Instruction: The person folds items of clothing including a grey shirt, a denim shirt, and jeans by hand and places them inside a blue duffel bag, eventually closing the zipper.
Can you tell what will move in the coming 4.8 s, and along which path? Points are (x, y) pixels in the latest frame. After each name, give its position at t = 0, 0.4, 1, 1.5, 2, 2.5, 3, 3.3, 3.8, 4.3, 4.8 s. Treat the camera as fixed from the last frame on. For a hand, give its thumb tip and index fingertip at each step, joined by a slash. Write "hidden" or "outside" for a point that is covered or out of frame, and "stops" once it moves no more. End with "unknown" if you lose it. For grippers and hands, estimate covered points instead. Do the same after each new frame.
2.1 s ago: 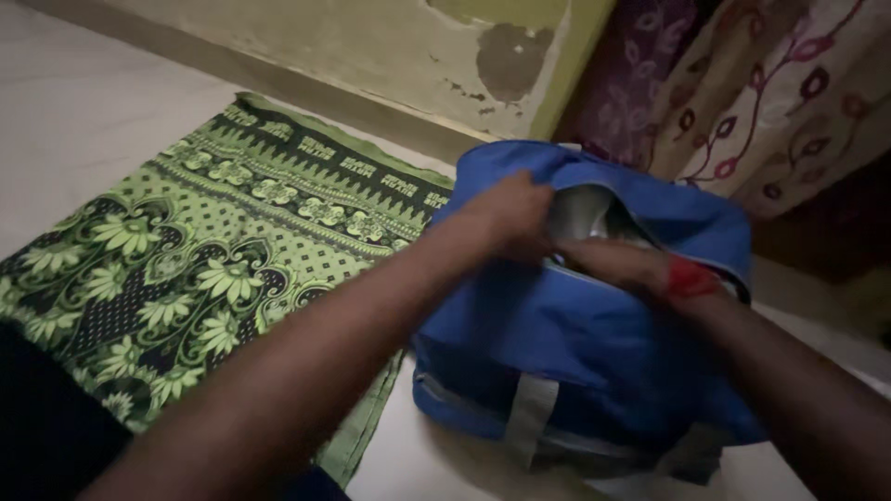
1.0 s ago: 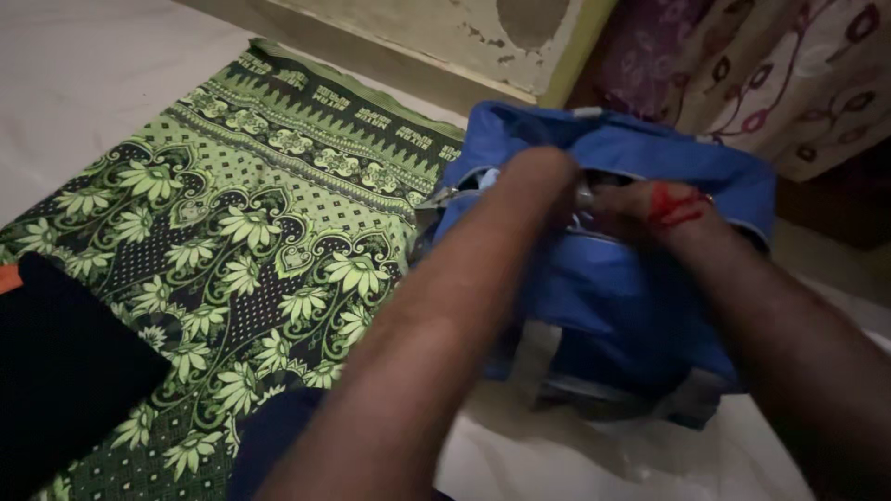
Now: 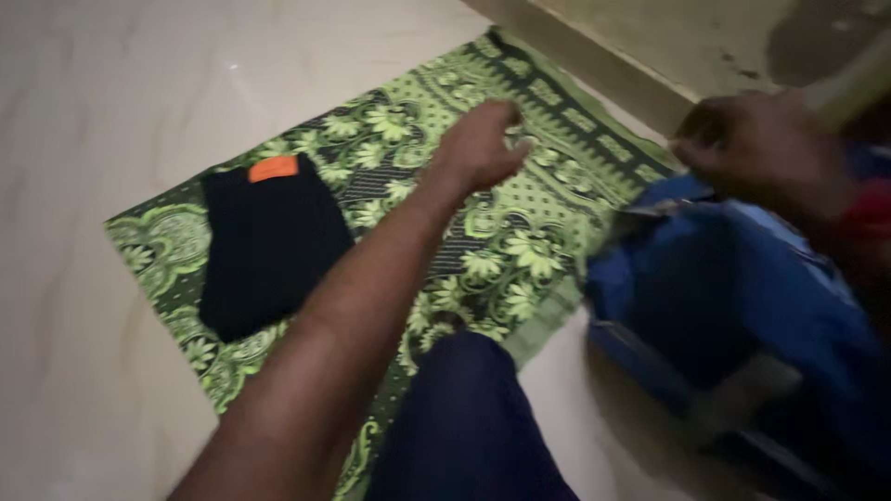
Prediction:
blue duffel bag: (745, 327) (745, 327) (745, 327) (745, 327) (745, 327) (745, 327) (771, 373) (776, 373) (773, 337) (775, 338) (802, 399)
folded black jeans with orange label: (271, 244) (340, 242) (331, 241) (355, 206) (686, 143) outside outside outside outside outside outside
left hand: (528, 145)/(516, 121) (306, 189)/(264, 169) (280, 223)/(242, 237) (314, 195)/(277, 194) (644, 74)/(616, 56) outside outside outside/(864, 306) outside outside outside
right hand: (682, 156)/(697, 145) (428, 214)/(430, 194) (330, 219)/(367, 207) (361, 204)/(369, 181) (756, 132)/(761, 103) outside outside outside outside outside outside

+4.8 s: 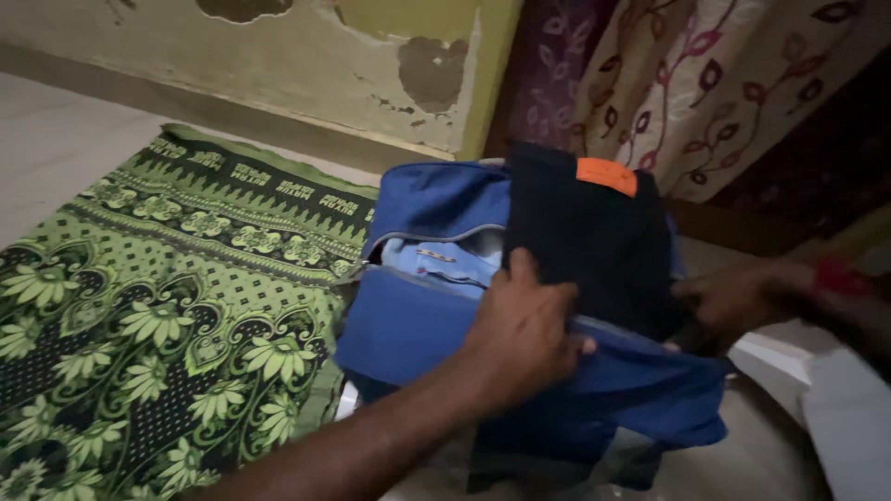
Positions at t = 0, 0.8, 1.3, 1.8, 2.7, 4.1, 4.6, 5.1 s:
blue duffel bag: (536, 341) (538, 345) (535, 353) (537, 375) (527, 368) (536, 349) (556, 332) (537, 341)
folded black jeans with orange label: (588, 244) (611, 262) (627, 256) (625, 263) (590, 266) (600, 293) (628, 274) (608, 273)
left hand: (589, 353)/(563, 312) (538, 267)/(532, 242) (532, 175)/(551, 144) (570, 122)/(580, 107) (635, 174)/(636, 158) (543, 227)/(530, 208) (556, 201)/(541, 198) (582, 294)/(548, 302)
right hand: (663, 348)/(656, 295) (615, 240)/(640, 214) (654, 242)/(685, 219) (652, 263)/(677, 241) (585, 278)/(592, 226) (599, 251)/(604, 222) (646, 249)/(646, 209) (634, 313)/(636, 260)

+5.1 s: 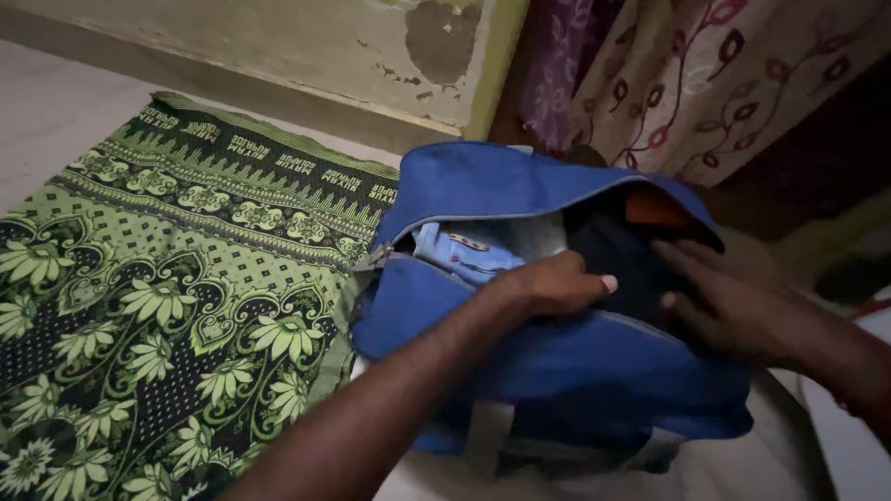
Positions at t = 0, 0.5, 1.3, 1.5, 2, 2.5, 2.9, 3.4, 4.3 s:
blue duffel bag: (550, 327) (563, 333) (564, 318) (559, 313) (579, 297) (574, 312) (564, 302) (576, 311) (562, 323)
folded black jeans with orange label: (640, 264) (657, 264) (657, 242) (693, 249) (693, 249) (693, 249) (693, 249) (693, 249) (651, 288)
left hand: (614, 286)/(573, 291) (595, 314)/(563, 313) (597, 244)/(583, 231) (616, 216)/(632, 164) (644, 252)/(617, 250) (674, 210)/(629, 204) (687, 185)/(641, 183) (690, 215)/(643, 180) (645, 311)/(643, 211)
right hand: (664, 306)/(665, 250) (577, 290)/(619, 214) (614, 270)/(607, 256) (614, 287)/(626, 293) (589, 280)/(617, 285) (637, 307)/(665, 302) (620, 281)/(644, 299) (622, 273)/(628, 276) (693, 323)/(661, 271)

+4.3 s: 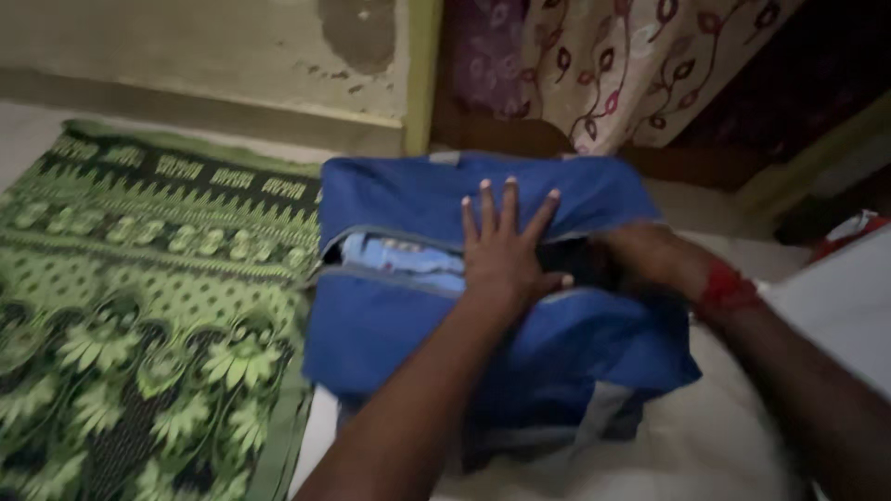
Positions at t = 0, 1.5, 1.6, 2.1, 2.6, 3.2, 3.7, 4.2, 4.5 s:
blue duffel bag: (501, 306) (516, 296) (517, 292) (446, 301) (447, 272) (426, 275) (427, 283) (454, 287) (446, 282)
folded black jeans with orange label: (578, 262) (524, 261) stops
left hand: (571, 285)/(556, 188) (536, 263)/(521, 196) (490, 234)/(478, 200) (326, 292)/(319, 269) (326, 260)/(334, 250) (325, 276)/(314, 252) (323, 286)/(312, 266) (391, 272)/(381, 266) (371, 278)/(368, 264)
right hand: (625, 288)/(591, 242) (560, 251)/(544, 235) (517, 237)/(504, 215) (322, 281)/(315, 262) (319, 266)/(324, 250) (330, 255)/(355, 238) (379, 240)/(392, 229) (391, 234)/(383, 219) (395, 237)/(394, 225)

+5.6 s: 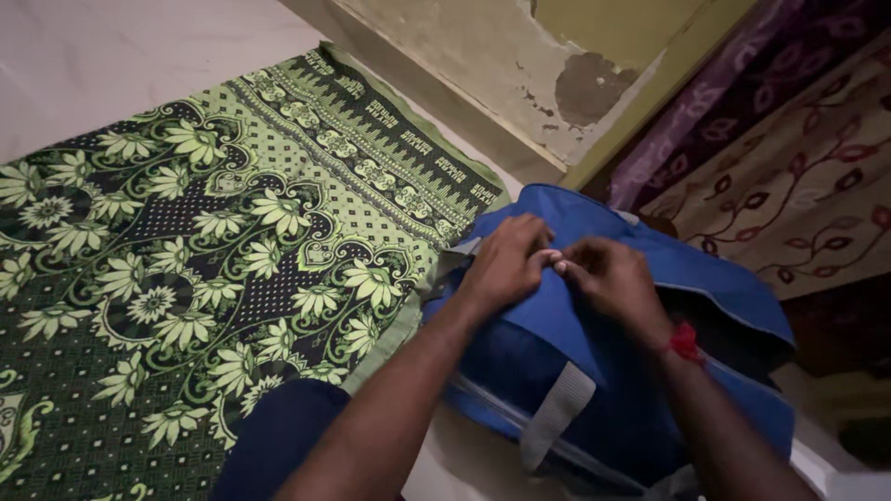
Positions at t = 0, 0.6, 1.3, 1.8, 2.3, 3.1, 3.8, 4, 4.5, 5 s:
blue duffel bag: (606, 341) (613, 341) (607, 343) (607, 341) (611, 342) (605, 346) (626, 347) (628, 355) (639, 348) (639, 349)
left hand: (553, 253)/(544, 243) (502, 254)/(504, 247) (500, 255)/(496, 262) (520, 224)/(524, 199) (550, 237)/(555, 206) (543, 261)/(535, 250) (686, 284)/(681, 275) (680, 314)/(677, 302) (661, 309)/(658, 288) (623, 286)/(612, 262)
right hand: (559, 264)/(566, 257) (558, 268)/(565, 261) (546, 274)/(552, 265) (549, 266)/(557, 257) (544, 258)/(551, 229) (592, 265)/(613, 237) (673, 326)/(683, 329) (683, 336)/(696, 335) (677, 314)/(688, 294) (670, 305)/(678, 310)

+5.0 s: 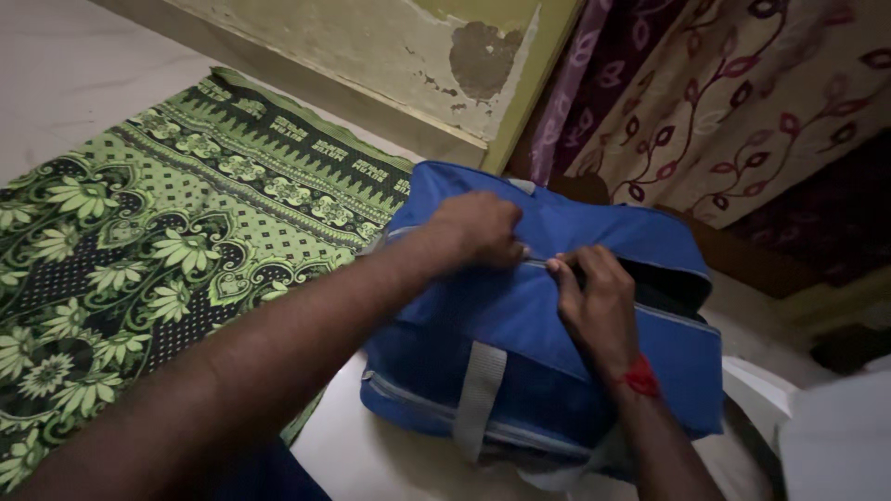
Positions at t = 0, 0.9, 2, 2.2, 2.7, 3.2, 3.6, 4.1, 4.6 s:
blue duffel bag: (543, 313) (541, 316) (542, 329) (541, 325) (532, 334) (531, 319) (515, 312) (497, 336) (534, 311)
left hand: (519, 255)/(508, 234) (491, 243)/(480, 223) (565, 294)/(566, 264) (581, 312)/(568, 280) (562, 314)/(551, 279) (646, 342)/(669, 309) (637, 311)/(646, 303) (636, 355)/(645, 332) (633, 337)/(672, 311)
right hand: (552, 263)/(562, 266) (549, 265)/(560, 268) (628, 285)/(656, 261) (670, 302)/(698, 272) (677, 311)/(694, 279) (684, 294)/(686, 278) (672, 345)/(664, 307) (660, 372)/(660, 330) (668, 343)/(669, 316)

